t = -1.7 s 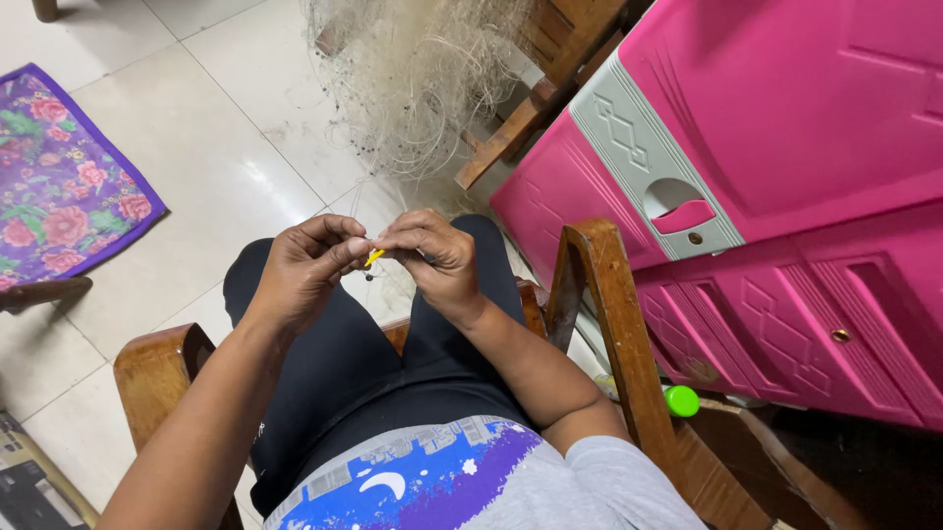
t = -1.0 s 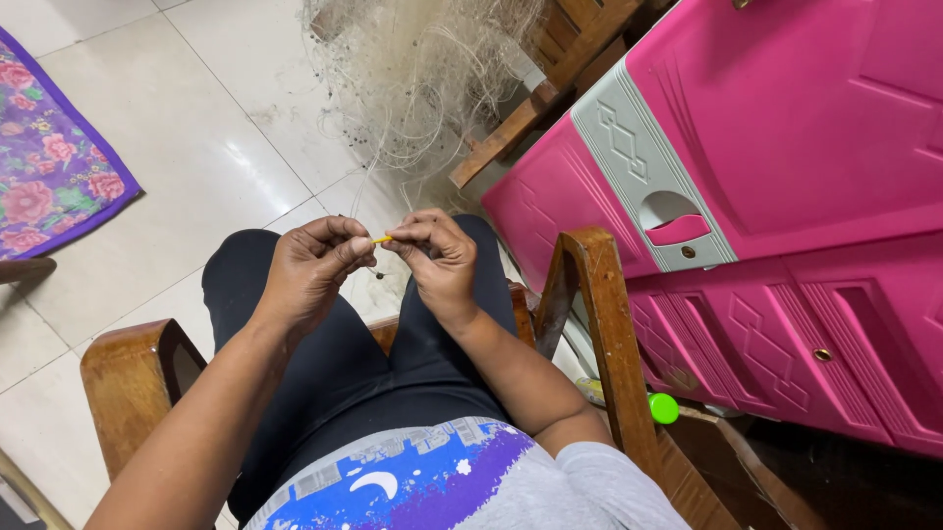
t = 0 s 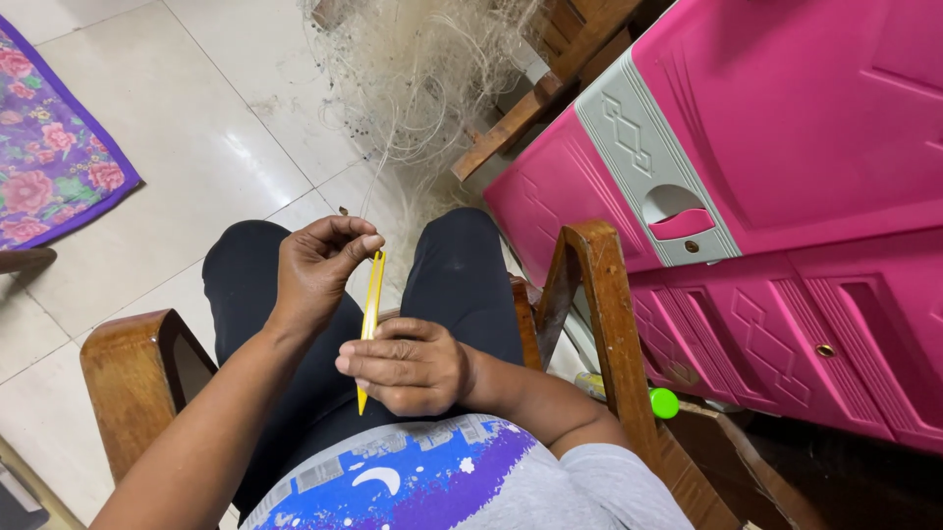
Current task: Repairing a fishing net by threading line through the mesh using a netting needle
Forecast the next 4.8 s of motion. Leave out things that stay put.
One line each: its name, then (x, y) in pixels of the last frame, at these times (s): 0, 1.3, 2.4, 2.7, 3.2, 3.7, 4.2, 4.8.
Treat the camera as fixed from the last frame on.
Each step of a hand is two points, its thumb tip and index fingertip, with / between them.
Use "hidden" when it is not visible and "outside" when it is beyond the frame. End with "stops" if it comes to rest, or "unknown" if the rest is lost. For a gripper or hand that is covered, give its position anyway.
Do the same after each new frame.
yellow netting needle: (370, 324) (432, 286) (427, 318) (396, 322) (407, 238) (392, 237) (368, 260) (414, 297)
clear fishing net line with sinkers: (377, 243) (368, 269) (370, 250) (372, 254) (370, 255) (368, 255) (366, 247) (369, 256)
left hand: (382, 235)/(373, 226) (346, 252)/(336, 230) (366, 230)/(349, 222) (367, 228)/(356, 223) (364, 231)/(361, 221) (359, 231)/(363, 223) (377, 244)/(377, 233) (359, 228)/(363, 224)
right hand: (357, 386)/(359, 393) (411, 285)/(404, 275) (409, 295)/(408, 252) (394, 334)/(386, 272) (426, 236)/(407, 236) (402, 235)/(400, 230) (375, 256)/(367, 251) (419, 303)/(411, 263)

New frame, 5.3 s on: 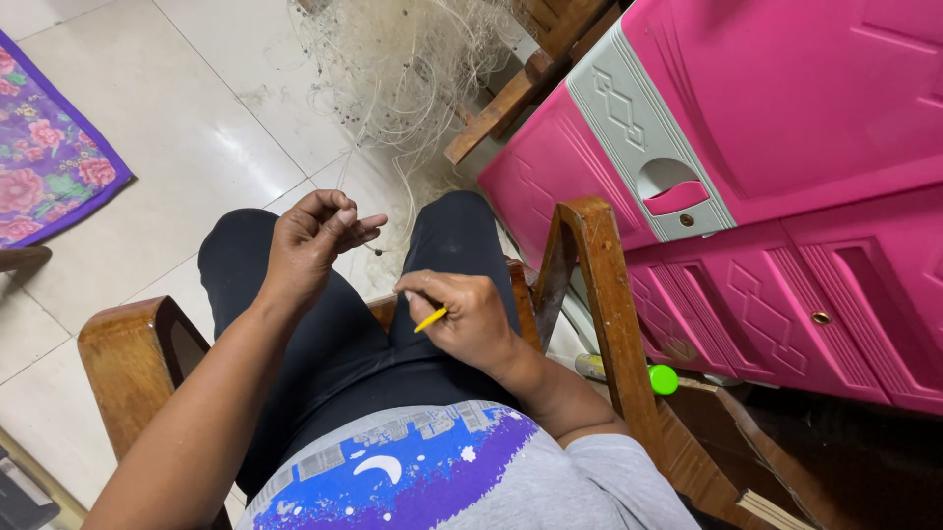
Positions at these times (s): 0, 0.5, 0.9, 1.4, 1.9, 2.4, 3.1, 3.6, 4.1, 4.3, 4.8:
yellow netting needle: (432, 318) (445, 282) (458, 290) (481, 289) (467, 297) (463, 292) (411, 297) (441, 243) (403, 270) (399, 263) (416, 230)
clear fishing net line with sinkers: (368, 243) (362, 234) (365, 231) (359, 240) (354, 226) (365, 233) (384, 238) (358, 199) (370, 205) (374, 210) (363, 214)
left hand: (353, 209)/(354, 207) (340, 203)/(340, 200) (333, 194)/(343, 201) (326, 196)/(333, 200) (353, 201)/(339, 195) (359, 205)/(358, 201) (378, 227)/(364, 218) (342, 183)/(333, 171) (356, 187)/(348, 178) (366, 196)/(358, 187) (359, 196)/(352, 186)
right hand: (406, 293)/(392, 289) (413, 281)/(400, 275) (417, 286)/(404, 280) (439, 277)/(428, 275) (425, 289)/(414, 284) (422, 282)/(410, 275) (408, 272)/(412, 238) (416, 221)/(414, 221) (402, 245)/(409, 197) (393, 235)/(396, 188) (423, 223)/(415, 203)

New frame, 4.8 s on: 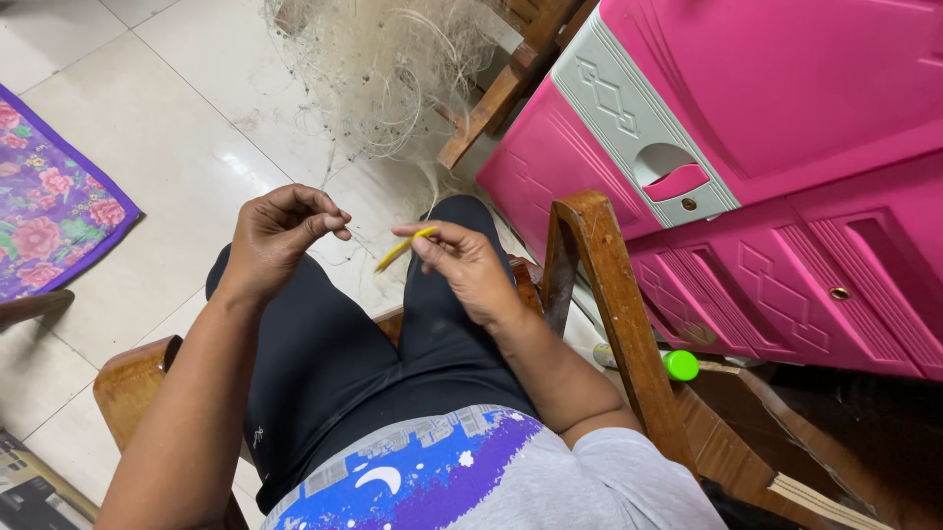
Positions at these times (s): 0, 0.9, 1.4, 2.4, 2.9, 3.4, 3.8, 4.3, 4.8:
yellow netting needle: (405, 247) (363, 210) (359, 232) (457, 311) (409, 395) (392, 287) (374, 294) (375, 319) (416, 298)
clear fishing net line with sinkers: (352, 236) (351, 264) (353, 259) (328, 257) (358, 298) (357, 311) (361, 307) (364, 294) (367, 295)
left hand: (345, 218)/(337, 209) (325, 244)/(311, 233) (331, 244)/(317, 234) (311, 233)/(297, 229) (356, 303)/(346, 280) (346, 304)/(332, 276) (351, 298)/(336, 271) (367, 287)/(348, 271) (359, 278)/(338, 267)
right hand: (411, 239)/(401, 220) (365, 218)/(362, 199) (359, 232)/(357, 221) (445, 326)/(428, 309) (403, 421)/(360, 365) (401, 293)/(388, 283) (380, 287)/(375, 282) (375, 321)/(381, 299) (421, 300)/(405, 274)

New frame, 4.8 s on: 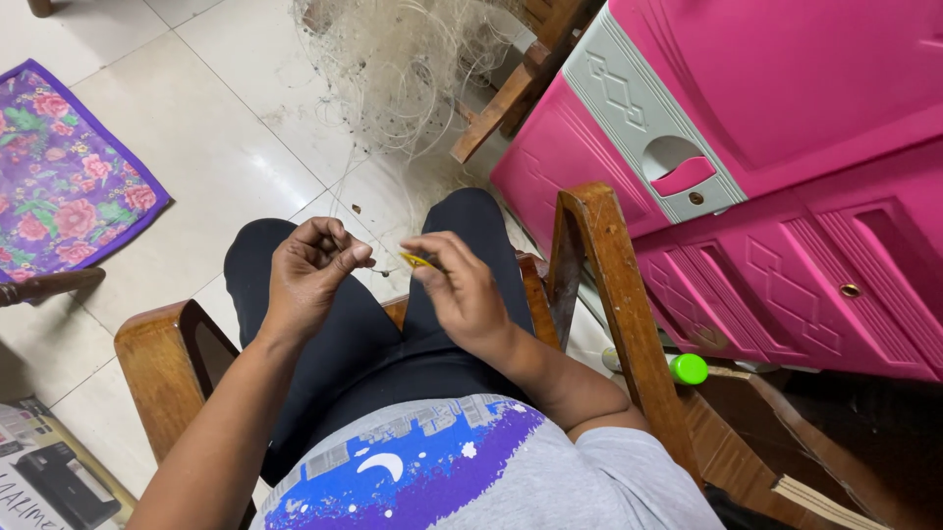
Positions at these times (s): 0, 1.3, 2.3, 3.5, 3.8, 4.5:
yellow netting needle: (415, 262) (438, 283) (410, 236) (462, 308) (426, 265) (469, 309)
left hand: (366, 249)/(346, 238) (386, 262)/(373, 256) (347, 236)/(353, 236) (353, 231)/(357, 231) (355, 230)/(360, 227) (361, 248)/(350, 227)
right hand: (420, 263)/(406, 239) (393, 287)/(391, 284) (400, 229)/(397, 235) (462, 310)/(464, 301) (419, 278)/(410, 242) (425, 309)/(412, 313)

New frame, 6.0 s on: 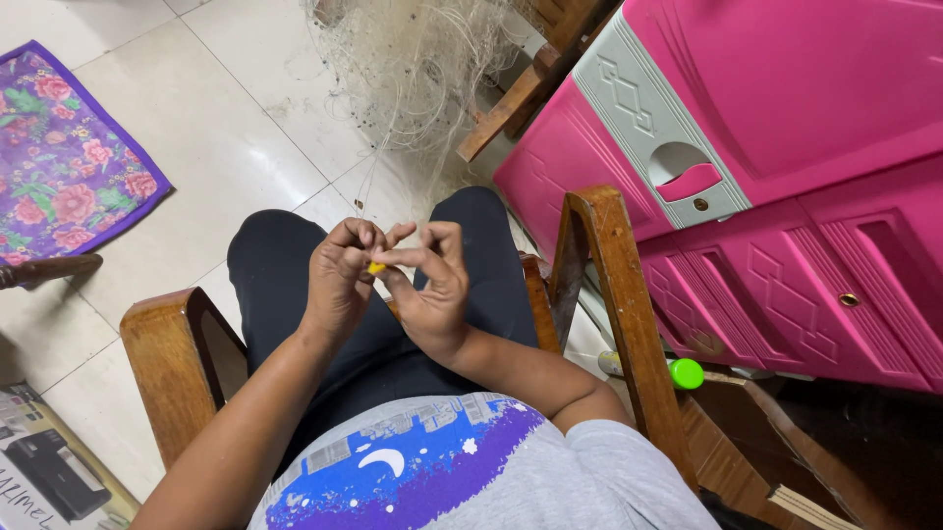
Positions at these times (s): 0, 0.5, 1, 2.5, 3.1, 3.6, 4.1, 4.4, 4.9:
yellow netting needle: (377, 268) (472, 254) (459, 288) (456, 328) (525, 281) (420, 347) (432, 316) (432, 310) (432, 304)
clear fishing net line with sinkers: (370, 252) (365, 245) (376, 256) (375, 223) (367, 239) (397, 235) (405, 242) stops
left hand: (373, 242)/(370, 242) (353, 235)/(350, 230) (383, 240)/(373, 237) (357, 219)/(355, 212) (353, 227)/(348, 222) (385, 241)/(363, 230) (392, 237)/(364, 230) stops
right hand: (380, 264)/(383, 257) (447, 265)/(443, 235) (439, 287)/(428, 288) (426, 321)/(417, 322) (509, 254)/(503, 251) (383, 365)/(376, 364) (426, 279)/(410, 261) (421, 269)/(412, 248) (422, 269)/(416, 251)

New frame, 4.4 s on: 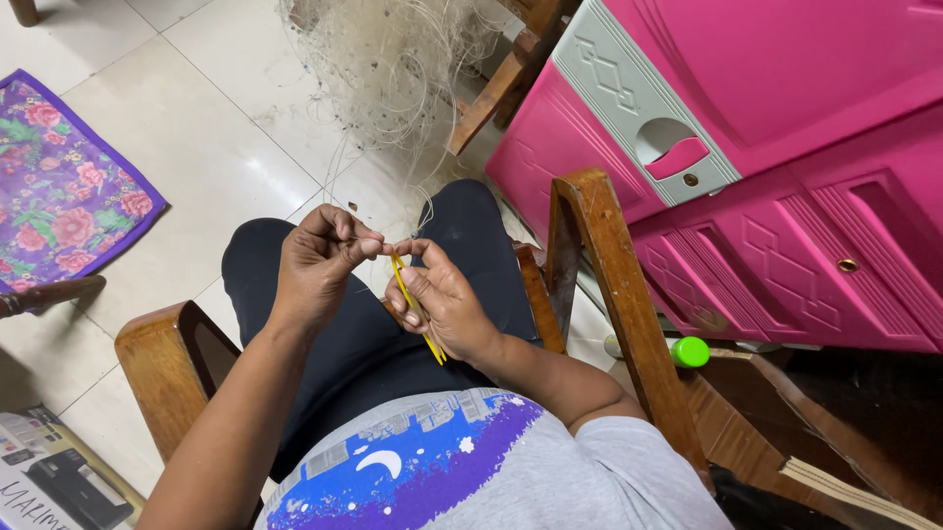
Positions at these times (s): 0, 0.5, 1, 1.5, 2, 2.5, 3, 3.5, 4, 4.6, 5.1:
yellow netting needle: (417, 308) (417, 302) (415, 297) (411, 299) (409, 290) (409, 279) (412, 305) (407, 288) (436, 245) (522, 273) (368, 250)
clear fishing net line with sinkers: (386, 244) (385, 244) (389, 242) (383, 240) (386, 240) (387, 242) (388, 246) (390, 246) (387, 258) (343, 270) (354, 292)
left hand: (379, 241)/(348, 237) (374, 239)/(342, 238) (385, 239)/(352, 240) (377, 233)/(343, 237) (385, 236)/(349, 241) (396, 244)/(367, 250) (388, 240)/(364, 238) (395, 242)/(368, 243) (384, 248)/(353, 245) (319, 247)/(290, 239) (337, 265)/(313, 250)
right hand: (403, 268)/(392, 248) (404, 268)/(397, 250) (401, 261)/(399, 247) (397, 263)/(401, 249) (400, 252)/(407, 244) (399, 235)/(388, 223) (392, 256)/(383, 261) (411, 242)/(392, 237) (473, 246)/(466, 232) (535, 242)/(520, 242) (374, 259)/(372, 246)

